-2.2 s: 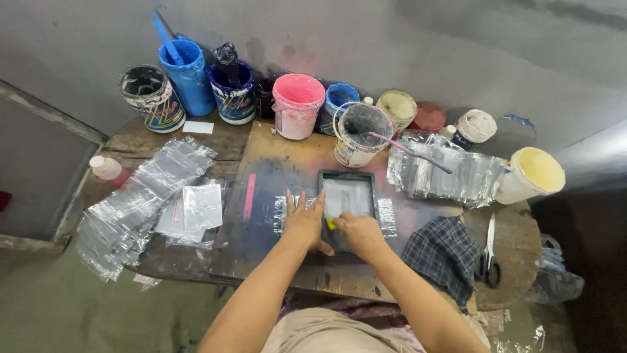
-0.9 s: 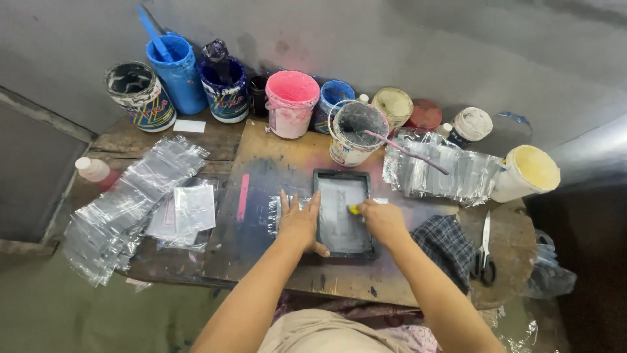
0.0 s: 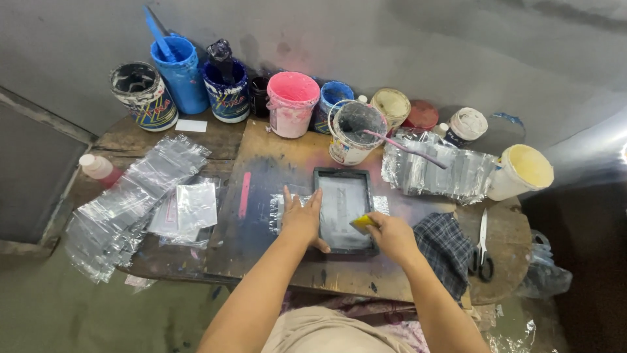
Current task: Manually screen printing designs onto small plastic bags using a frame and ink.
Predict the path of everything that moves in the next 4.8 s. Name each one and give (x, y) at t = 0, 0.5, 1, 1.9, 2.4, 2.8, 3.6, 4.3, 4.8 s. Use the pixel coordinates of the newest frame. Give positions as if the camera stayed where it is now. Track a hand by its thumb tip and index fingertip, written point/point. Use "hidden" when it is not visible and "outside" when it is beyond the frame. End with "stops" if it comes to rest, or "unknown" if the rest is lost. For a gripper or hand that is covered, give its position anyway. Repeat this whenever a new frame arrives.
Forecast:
yellow squeegee: (363, 223) (349, 244) (356, 249) (356, 249) (356, 249) (356, 249) (365, 246) (413, 259) (400, 268)
black screen printing frame: (344, 210) (344, 210) (344, 210) (344, 210) (344, 210) (344, 210) (352, 207) (395, 221) (385, 226)
clear plastic bag strip with white print: (279, 211) (279, 211) (279, 211) (279, 211) (279, 211) (279, 211) (279, 211) (279, 211) (309, 215)
left hand: (327, 254)/(318, 191) (330, 255)/(320, 191) (331, 255)/(324, 192) (314, 239)/(294, 209) (322, 244)/(302, 218) (308, 232)/(302, 218) (303, 233)/(302, 220) (298, 232)/(294, 215) (266, 201)/(261, 199)
right hand: (368, 228)/(366, 219) (358, 245)/(351, 241) (383, 241)/(386, 230) (374, 240)/(381, 228) (371, 234)/(376, 223) (373, 233)/(376, 222) (377, 233)/(378, 222) (419, 248)/(419, 237) (410, 253)/(411, 240)

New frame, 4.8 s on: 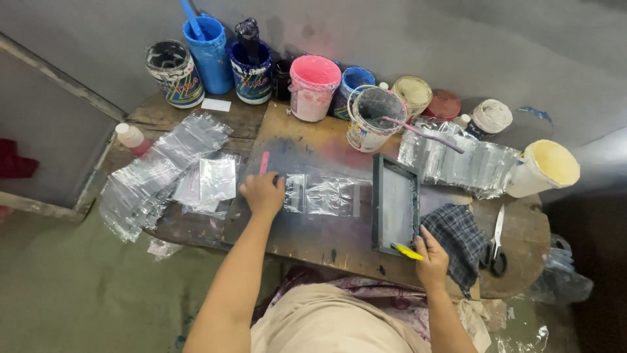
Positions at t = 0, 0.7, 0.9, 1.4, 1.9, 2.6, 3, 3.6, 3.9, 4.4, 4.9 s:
yellow squeegee: (409, 252) (407, 252) (410, 252) (407, 251) (408, 250) (412, 250) (405, 247) (434, 241) (432, 242) (396, 236) (395, 235)
black screen printing frame: (396, 206) (396, 207) (399, 206) (396, 206) (399, 203) (402, 205) (395, 203) (409, 195) (407, 198) (383, 196) (385, 196)
clear plastic bag strip with white print: (322, 195) (322, 198) (322, 199) (322, 199) (322, 197) (336, 189) (321, 186) stops
left hand: (281, 178)/(277, 176) (276, 176)/(280, 181) (274, 171)/(272, 172) (280, 178)/(277, 178) (277, 180)/(277, 179) (330, 189)/(333, 179) (341, 210)/(343, 203) (340, 225)/(336, 207) (341, 226)/(335, 205) (362, 239)/(355, 216) (358, 230)/(354, 213)
right hand: (419, 238)/(422, 226) (420, 239)/(423, 228) (421, 239)/(425, 227) (421, 237)/(424, 225) (422, 237)/(425, 224) (425, 236)/(429, 224) (420, 235)/(423, 223) (434, 229)/(433, 218) (434, 230)/(435, 219) (411, 223)/(413, 212) (411, 223)/(415, 214)

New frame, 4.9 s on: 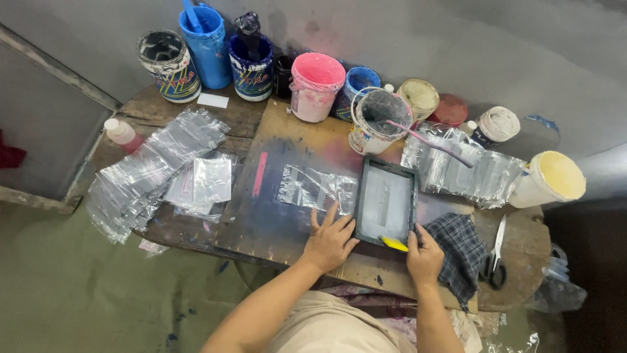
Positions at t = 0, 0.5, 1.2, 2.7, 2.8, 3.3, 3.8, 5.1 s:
yellow squeegee: (395, 244) (394, 243) (392, 241) (394, 238) (394, 238) (394, 238) (394, 238) (388, 228)
left hand: (358, 239)/(355, 221) (355, 240)/(352, 225) (353, 238)/(351, 223) (354, 236)/(351, 223) (354, 236)/(352, 222) (353, 235)/(352, 221) (352, 235)/(352, 222) (371, 192)/(365, 172)
right hand: (412, 233)/(417, 223) (412, 231)/(416, 224) (412, 234)/(417, 226) (414, 232)/(414, 228) (416, 233)/(414, 227) (416, 236)/(414, 230) (416, 237)/(415, 229) (393, 226)/(392, 221)

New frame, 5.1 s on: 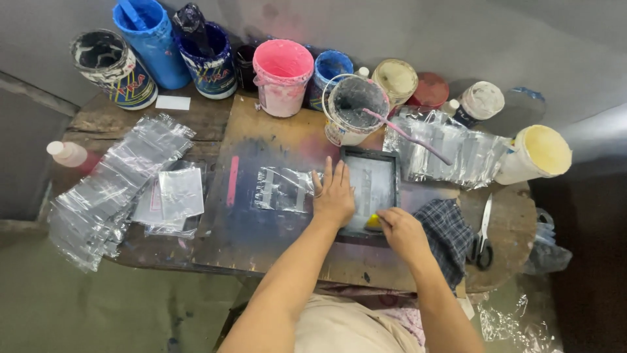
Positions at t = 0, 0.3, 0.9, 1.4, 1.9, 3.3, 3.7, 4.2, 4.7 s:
yellow squeegee: (373, 222) (384, 211) (379, 195) (367, 204) (375, 216) (373, 198) (370, 184) (372, 157) (364, 210)
right hand: (378, 220)/(376, 215) (392, 213)/(390, 207) (385, 200)/(386, 195) (373, 212)/(366, 208) (384, 220)/(379, 217) (383, 200)/(379, 198) (372, 182)/(373, 178) (377, 160)/(377, 156) (373, 217)/(366, 213)

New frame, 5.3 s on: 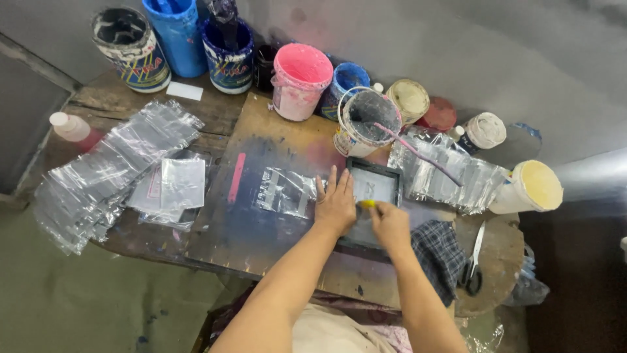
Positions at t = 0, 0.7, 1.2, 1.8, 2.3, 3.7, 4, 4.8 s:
yellow squeegee: (367, 204) (370, 226) (372, 186) (369, 204) (384, 198) (367, 229) (377, 241) (366, 236)
right hand: (372, 207)/(374, 208) (378, 231)/(373, 227) (376, 187)/(376, 184) (378, 209)/(374, 207) (388, 207)/(385, 205) (373, 226)/(371, 229) (384, 240)/(379, 243) (378, 244)/(371, 240)

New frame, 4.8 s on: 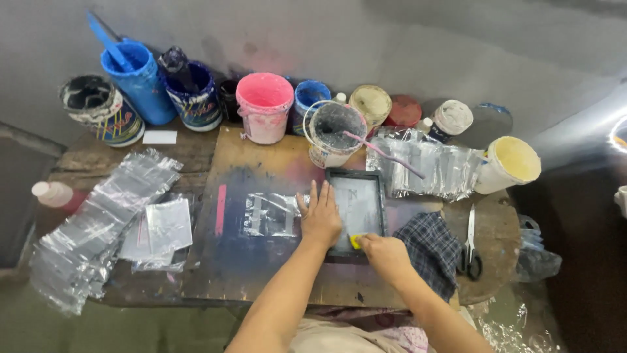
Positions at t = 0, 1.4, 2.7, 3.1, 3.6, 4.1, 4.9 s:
yellow squeegee: (357, 241) (353, 233) (360, 248) (360, 248) (365, 247) (369, 245) (401, 228)
black screen printing frame: (356, 213) (356, 213) (356, 213) (356, 213) (356, 211) (361, 207) (379, 202)
left hand: (335, 207)/(330, 188) (334, 207)/(331, 188) (309, 259)/(294, 233) (325, 265)/(307, 233) stops
right hand: (368, 247)/(362, 244) (362, 238)/(357, 237) (394, 240)/(398, 230) (379, 243)/(392, 234) (387, 241)/(389, 233) (389, 240)/(390, 233) (417, 223)/(414, 219)

